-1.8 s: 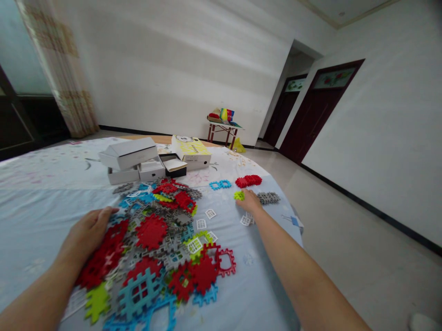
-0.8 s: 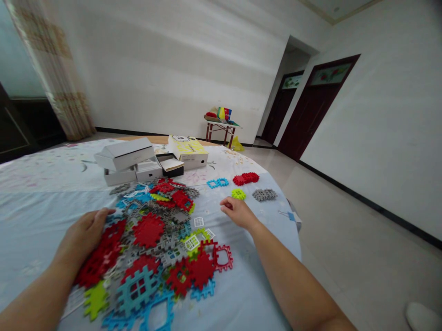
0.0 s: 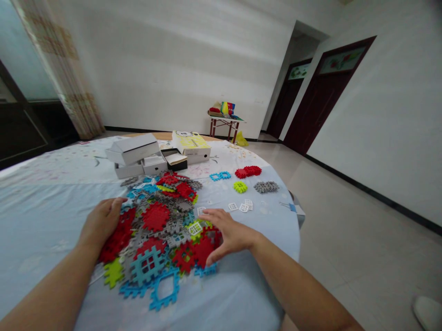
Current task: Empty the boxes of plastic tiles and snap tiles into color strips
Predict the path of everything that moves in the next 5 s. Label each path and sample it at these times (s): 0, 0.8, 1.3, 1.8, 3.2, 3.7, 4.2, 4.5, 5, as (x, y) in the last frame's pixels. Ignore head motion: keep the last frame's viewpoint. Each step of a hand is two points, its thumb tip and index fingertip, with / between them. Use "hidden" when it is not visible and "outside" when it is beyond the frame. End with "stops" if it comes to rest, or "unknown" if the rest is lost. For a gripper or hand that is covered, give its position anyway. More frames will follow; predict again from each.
blue frame tile: (165, 289) (165, 289) (165, 289) (165, 289) (208, 193) (208, 201) (217, 175) stops
right hand: (210, 269)/(198, 219) (181, 236)/(180, 197) (190, 217)/(192, 192) (194, 214)/(191, 204) (213, 196)/(215, 194) (206, 208)/(209, 197) (215, 179)/(219, 172) (213, 177)/(217, 172) (201, 187)/(200, 177)

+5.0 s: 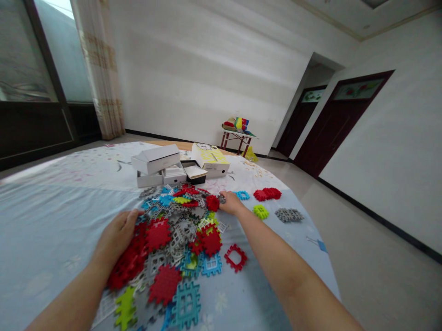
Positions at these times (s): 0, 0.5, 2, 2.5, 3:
gray tile: (222, 199) (230, 210) (287, 206) (284, 210) (280, 211)
right hand: (219, 205)/(219, 194) (230, 214)/(224, 209) (287, 210)/(289, 202) (285, 211)/(286, 202) (280, 214)/(276, 206)

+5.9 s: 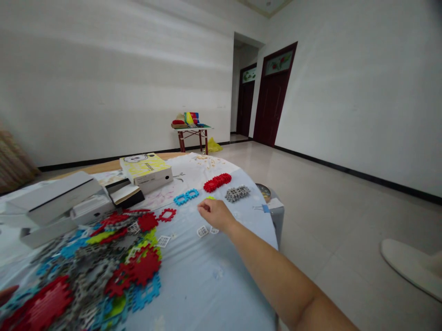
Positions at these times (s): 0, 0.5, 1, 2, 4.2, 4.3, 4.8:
red frame tile: (167, 214) (167, 214) (170, 214) (205, 182) (205, 189) (205, 189) hidden
right hand: (198, 212)/(196, 211) (191, 238)/(188, 239) (191, 241)/(187, 241) (188, 247)/(183, 247) (188, 242)/(184, 242) (188, 239)/(185, 240) (164, 257)/(157, 248)

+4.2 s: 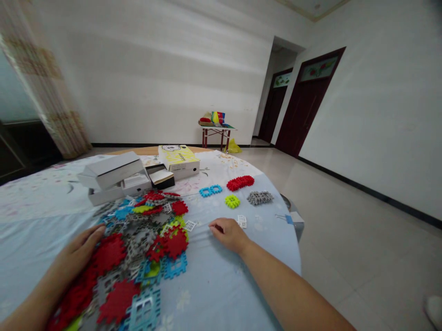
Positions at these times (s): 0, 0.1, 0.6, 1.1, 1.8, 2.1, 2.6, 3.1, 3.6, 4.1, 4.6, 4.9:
stack of lime green tiles: (232, 201) (232, 201) (232, 201) (232, 201) (232, 201) (232, 201) (232, 201) (232, 201) (232, 201) (230, 201) (222, 204) (222, 205)
solid lime green tile: hidden hidden hidden hidden (186, 247) (179, 248) (192, 237) (200, 222) (211, 210) (211, 210) (211, 210) (207, 210)
left hand: (104, 227)/(107, 225) (100, 228)/(103, 226) (75, 234)/(84, 232) (80, 235)/(91, 233) (83, 233)/(92, 231) (82, 235)/(91, 233) (83, 234)/(92, 232) stops
right hand: (212, 230)/(208, 229) (213, 228)/(209, 228) (192, 238)/(187, 228) (183, 251)/(179, 235) (183, 261)/(176, 239) (184, 261)/(174, 234) (192, 252)/(188, 235) (205, 233)/(197, 216) (223, 205)/(219, 191) (228, 199)/(233, 195) (218, 202)/(224, 194) (207, 216)/(203, 205)

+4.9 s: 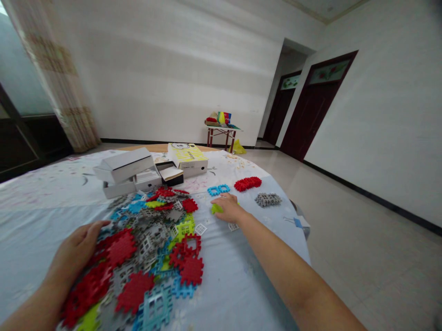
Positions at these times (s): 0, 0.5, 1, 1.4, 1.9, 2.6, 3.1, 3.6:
red frame tile: (191, 244) (191, 244) (191, 244) (191, 244) (191, 244) (191, 244) (195, 245) (205, 232)
small white window insert: (201, 228) (201, 228) (204, 228) (227, 234) stops
right hand: (216, 215)/(211, 203) (209, 213)/(211, 207) (207, 233)/(201, 224) (237, 217)/(234, 212) (239, 221)/(239, 220) (206, 241)/(202, 234) (201, 239)/(202, 236) (210, 238)/(208, 231)

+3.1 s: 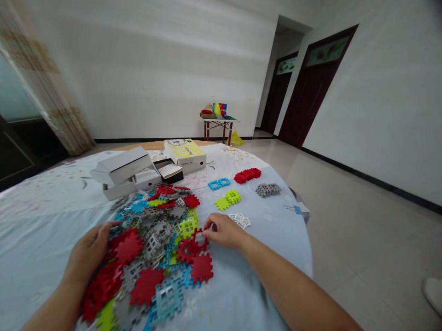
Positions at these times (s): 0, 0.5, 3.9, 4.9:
red frame tile: (200, 238) (209, 226) (241, 177) (241, 177)
solid red tile: (191, 200) (191, 200) (191, 201) (201, 208)
right hand: (205, 233)/(206, 230) (214, 231)/(211, 224) (199, 203)/(193, 195) (200, 216)/(200, 200)

